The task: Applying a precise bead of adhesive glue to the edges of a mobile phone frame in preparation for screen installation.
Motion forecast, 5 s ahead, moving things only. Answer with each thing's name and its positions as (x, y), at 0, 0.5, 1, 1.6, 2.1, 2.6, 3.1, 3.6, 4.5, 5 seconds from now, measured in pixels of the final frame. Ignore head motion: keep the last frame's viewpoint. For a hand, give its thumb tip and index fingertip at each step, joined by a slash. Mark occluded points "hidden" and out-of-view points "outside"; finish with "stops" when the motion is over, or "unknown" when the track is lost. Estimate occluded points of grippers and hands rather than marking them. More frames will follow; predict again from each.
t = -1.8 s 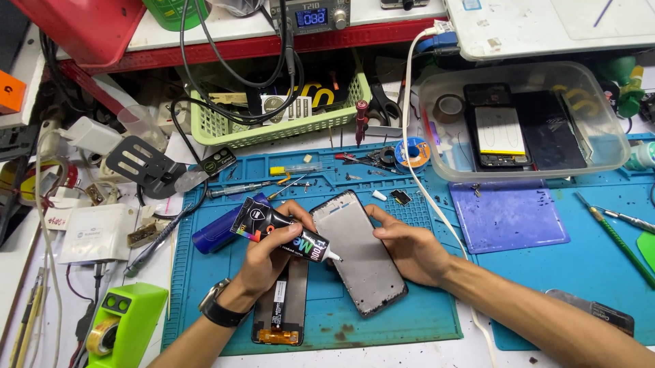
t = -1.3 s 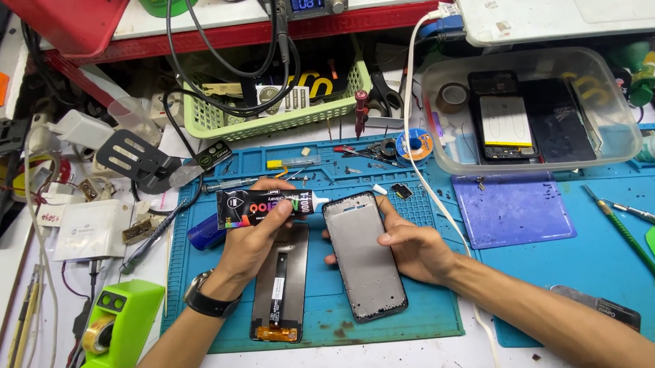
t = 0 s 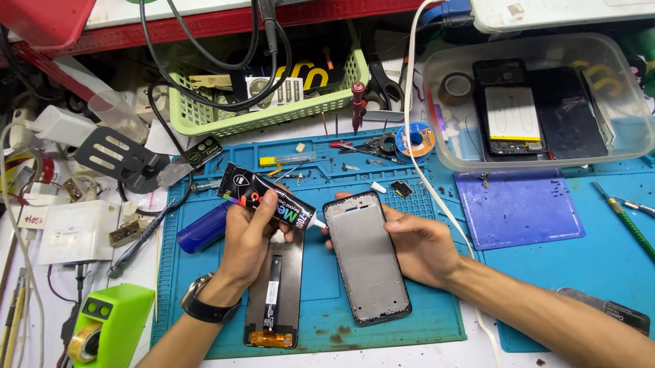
black glue tube: (269, 198) (271, 200) (271, 201) (273, 206) (285, 214) stops
gray phone frame with black rim: (367, 259) (367, 261) (369, 265) (381, 270) stops
left hand: (272, 195)/(290, 204) (274, 196)/(292, 204) (272, 194)/(296, 198) (288, 202)/(299, 197) (300, 211)/(306, 214) (304, 216)/(310, 216) (299, 210)/(307, 211) stops
right hand: (389, 228)/(335, 195) (393, 224)/(339, 185) (395, 224)/(333, 203) (392, 199)/(333, 199) (399, 186)/(333, 201) (396, 188)/(333, 201) (392, 190)/(331, 201) (391, 192)/(332, 201) (392, 198)/(334, 206) (391, 199)/(334, 207)

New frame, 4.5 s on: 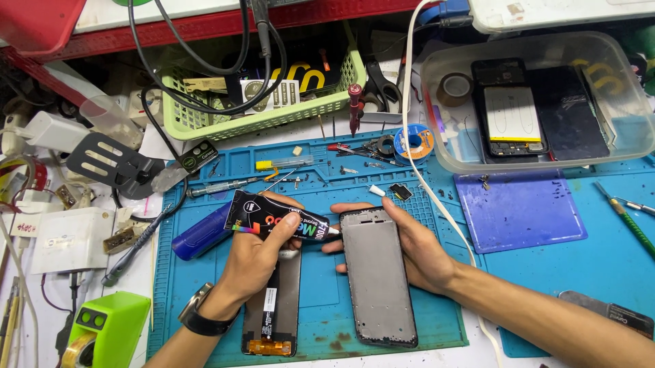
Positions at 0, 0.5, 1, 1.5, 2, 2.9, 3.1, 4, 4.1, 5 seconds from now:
black glue tube: (280, 219) (281, 219) (280, 220) (281, 220) (280, 219) (277, 218) (278, 217) (280, 219) (281, 220) (291, 238)
left hand: (294, 214)/(303, 211) (294, 215)/(304, 213) (294, 217)/(303, 212) (294, 218)/(303, 212) (295, 213)/(303, 207) (291, 212)/(300, 206) (291, 212)/(299, 206) (294, 214)/(303, 211) (295, 217)/(303, 214) (309, 237)/(314, 235)

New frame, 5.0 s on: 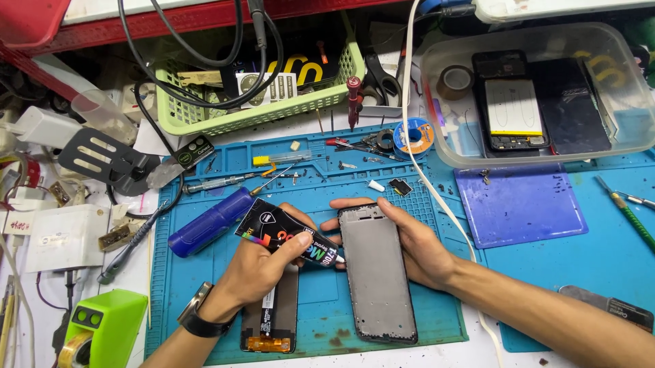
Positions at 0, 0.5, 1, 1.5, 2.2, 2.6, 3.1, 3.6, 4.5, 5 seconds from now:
black glue tube: (290, 235) (289, 235) (290, 236) (289, 234) (287, 233) (284, 228) (284, 229) (284, 227) stops
left hand: (307, 234)/(312, 232) (306, 232)/(312, 231) (308, 234)/(313, 232) (307, 232)/(312, 230) (305, 231)/(313, 228) (301, 225)/(309, 226) (301, 227)/(309, 226) (301, 224)/(307, 225) stops

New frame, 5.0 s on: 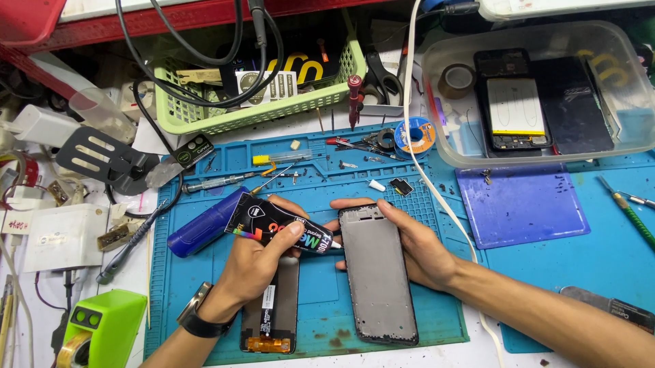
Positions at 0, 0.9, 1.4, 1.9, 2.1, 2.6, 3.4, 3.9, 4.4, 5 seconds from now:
black glue tube: (281, 225) (296, 247) (298, 252) (297, 251) (297, 250) (295, 246) (297, 250) (294, 246) (292, 242) (289, 241)
left hand: (298, 222)/(306, 224) (316, 247)/(321, 247) (318, 250)/(323, 249) (318, 250)/(324, 248) (318, 249)/(321, 251) (315, 247)/(320, 245) (316, 248)/(323, 247) (314, 245)/(320, 244) (310, 241)/(317, 239) (309, 239)/(314, 239)

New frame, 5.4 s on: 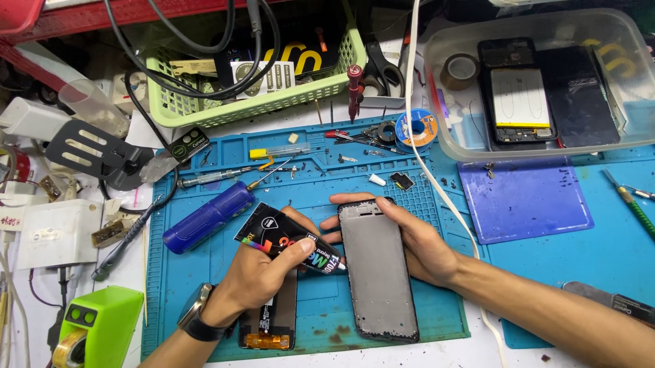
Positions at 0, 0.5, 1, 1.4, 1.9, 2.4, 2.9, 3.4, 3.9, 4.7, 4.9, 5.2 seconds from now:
black glue tube: (290, 241) (288, 238) (279, 228) (274, 219) (298, 240) (302, 245) (302, 245) (301, 244) (299, 243) (299, 240) stops
gray phone frame with black rim: (378, 270) (377, 269) (377, 272) (386, 240) (388, 235) stops
left hand: (310, 240)/(316, 238) (308, 237)/(315, 235) (298, 227)/(307, 230) (290, 217)/(301, 215) (319, 239)/(323, 238) (323, 245)/(326, 247) (324, 246)/(328, 247) (323, 244)/(327, 244) (321, 242)/(327, 242) (319, 238)/(324, 235) stops
right hand: (378, 198)/(329, 201) (378, 199)/(330, 201) (373, 205)/(329, 202) (385, 178)/(349, 162) (390, 169)/(355, 162) stops

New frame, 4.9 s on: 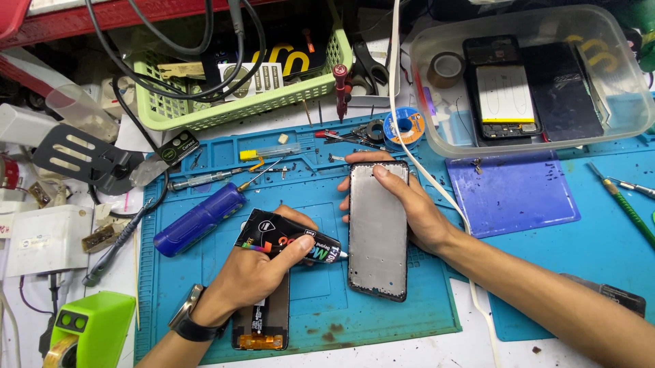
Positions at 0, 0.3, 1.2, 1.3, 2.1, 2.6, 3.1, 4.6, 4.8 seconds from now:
black glue tube: (290, 239) (288, 235) (289, 236) (287, 233) (288, 233) (290, 240) (295, 253) stops
left hand: (309, 237)/(315, 232) (306, 233)/(313, 230) (307, 234)/(313, 231) (304, 230)/(310, 226) (305, 231)/(312, 228) (311, 239)/(316, 239) (316, 253)/(321, 254) stops

